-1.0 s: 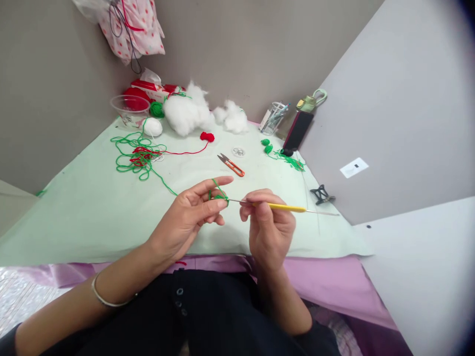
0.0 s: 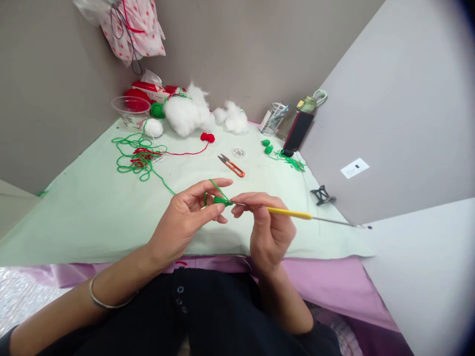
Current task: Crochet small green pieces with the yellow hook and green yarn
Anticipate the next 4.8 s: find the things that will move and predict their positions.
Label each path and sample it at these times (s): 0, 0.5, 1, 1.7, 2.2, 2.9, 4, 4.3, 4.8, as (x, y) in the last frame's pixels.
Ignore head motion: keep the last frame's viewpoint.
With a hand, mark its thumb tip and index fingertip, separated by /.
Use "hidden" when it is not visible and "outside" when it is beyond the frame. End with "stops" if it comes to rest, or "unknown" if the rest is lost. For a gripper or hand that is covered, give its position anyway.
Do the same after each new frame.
yellow crochet hook: (288, 214) (281, 225) (281, 207) (272, 207) (285, 203) (276, 209) (278, 221) (279, 221) (263, 226)
right hand: (259, 205)/(244, 202) (249, 213)/(235, 207) (256, 200)/(243, 199) (250, 199)/(239, 196) (259, 201)/(245, 199) (241, 202)/(231, 196) (242, 211)/(229, 203) (246, 207)/(233, 201) (240, 207)/(232, 199)

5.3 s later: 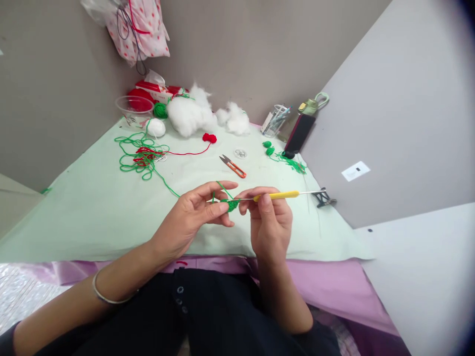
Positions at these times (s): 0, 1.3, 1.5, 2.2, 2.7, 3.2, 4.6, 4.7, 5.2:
yellow crochet hook: (278, 196) (263, 227) (285, 218) (289, 213) (290, 214) (284, 220) (285, 200) (291, 210) (291, 215)
left hand: (235, 202)/(238, 186) (240, 204)/(237, 179) (234, 197)/(237, 185) (231, 203)/(235, 186) (235, 199)/(235, 181) (237, 197)/(240, 186) (238, 205)/(234, 175) (236, 205)/(232, 173) (237, 200)/(235, 182)
right hand: (263, 193)/(248, 196) (239, 207)/(231, 199) (252, 206)/(244, 198) (259, 206)/(245, 201) (262, 205)/(248, 200) (252, 207)/(244, 199) (269, 199)/(253, 201) (264, 205)/(249, 202) (262, 207)/(249, 203)

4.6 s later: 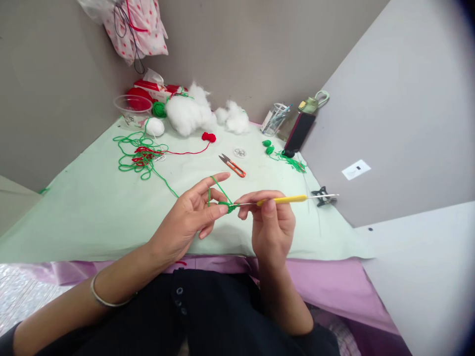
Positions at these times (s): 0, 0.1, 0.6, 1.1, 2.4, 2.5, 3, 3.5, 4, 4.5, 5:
yellow crochet hook: (283, 200) (288, 210) (289, 215) (284, 219) (277, 209) (280, 213) (277, 214) (270, 205) (282, 211) (277, 206) (282, 204)
small green crochet piece with yarn: (228, 207) (224, 206) (226, 202) (225, 202) (230, 204) (229, 205) (229, 204) (229, 204) (223, 203) (230, 204) (223, 198)
left hand: (235, 205)/(231, 174) (233, 205)/(229, 173) (234, 200)/(232, 181) (233, 199)/(237, 187) (235, 203)/(235, 177) (236, 205)/(236, 178) (237, 207)/(238, 183) (232, 201)/(234, 182) (231, 205)/(231, 184) (232, 202)/(234, 180) (230, 197)/(233, 184)
right hand: (266, 199)/(250, 201) (262, 205)/(246, 202) (259, 207)/(245, 203) (252, 207)/(243, 200) (255, 204)/(241, 201) (254, 205)/(241, 200) (246, 204)/(235, 199) (251, 200)/(241, 197) (252, 206)/(239, 201) (255, 200)/(243, 198) (256, 199)/(245, 195)

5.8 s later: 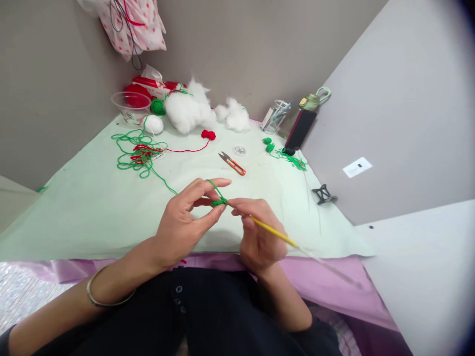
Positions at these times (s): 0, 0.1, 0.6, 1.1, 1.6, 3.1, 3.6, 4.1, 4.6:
yellow crochet hook: (274, 231) (262, 244) (273, 205) (280, 202) (276, 196) (282, 206) (275, 196) (279, 220) (252, 235)
left hand: (224, 205)/(231, 187) (226, 207)/(231, 186) (231, 203)/(234, 180) (228, 196)/(232, 180) (226, 200)/(232, 182) (227, 196)/(231, 180) (228, 203)/(230, 180) (228, 199)/(232, 183) (229, 196)/(233, 184)
right hand: (245, 217)/(232, 207) (234, 219)/(224, 209) (252, 199)/(240, 196) (257, 199)/(246, 195) (260, 195)/(245, 197) (252, 200)/(242, 195) (258, 195)/(246, 195) (247, 207)/(236, 200) (239, 208)/(230, 200)

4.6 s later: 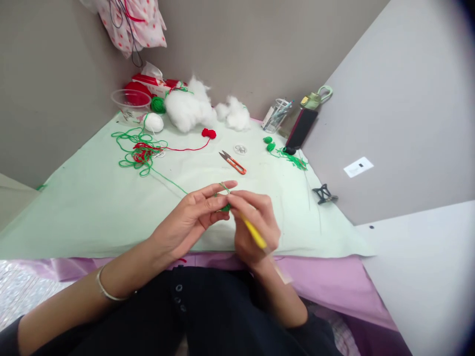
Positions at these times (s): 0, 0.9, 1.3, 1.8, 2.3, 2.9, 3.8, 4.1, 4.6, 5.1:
yellow crochet hook: (254, 233) (280, 220) (248, 243) (251, 230) (274, 201) (281, 199) (260, 248) (261, 238) (272, 241) (276, 218)
small green crochet piece with yarn: (226, 207) (219, 198) (225, 200) (221, 199) (229, 201) (229, 205) (228, 208) (223, 203) (227, 204) (228, 208)
left hand: (231, 194)/(235, 182) (226, 198)/(227, 181) (231, 198)/(232, 176) (231, 198)/(232, 175) (232, 198)/(238, 181) (233, 204)/(236, 180) (236, 202)/(237, 185) (235, 208)/(232, 182) (234, 201)/(229, 177) (237, 208)/(230, 177)
right hand: (241, 206)/(232, 198) (251, 209)/(238, 201) (236, 209)/(228, 200) (234, 204)/(227, 196) (248, 195)/(239, 191) (262, 196)/(252, 194) (235, 217)/(227, 208) (236, 212)/(229, 202) (246, 218)/(237, 209) (237, 211)/(227, 204)

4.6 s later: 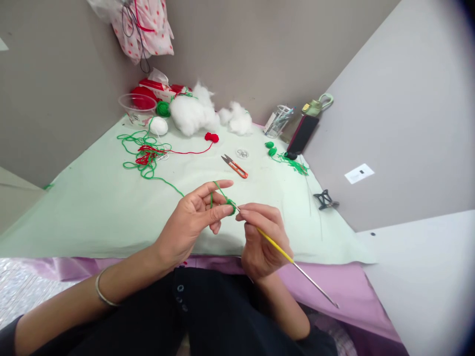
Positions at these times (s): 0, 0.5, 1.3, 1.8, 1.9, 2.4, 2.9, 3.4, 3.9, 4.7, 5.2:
yellow crochet hook: (275, 245) (278, 223) (276, 200) (259, 246) (242, 248) (267, 218) (274, 208) (283, 218) (279, 207) (276, 204) (285, 216)
left hand: (238, 205)/(233, 182) (240, 212)/(234, 181) (233, 206)/(237, 185) (234, 209)/(230, 180) (236, 207)/(233, 182) (235, 206)/(234, 182) (234, 207)/(238, 186) (231, 206)/(233, 187) (234, 204)/(235, 183) (234, 205)/(239, 190) (233, 206)/(234, 191)
right hand: (249, 222)/(241, 213) (241, 215)/(231, 208) (261, 197)/(249, 199) (237, 218)/(227, 211) (235, 216)/(226, 210) (240, 208)/(231, 201) (251, 201)/(243, 197) (252, 211)/(240, 204) (258, 204)/(245, 200) (255, 199)/(245, 197) (258, 211)/(244, 204)

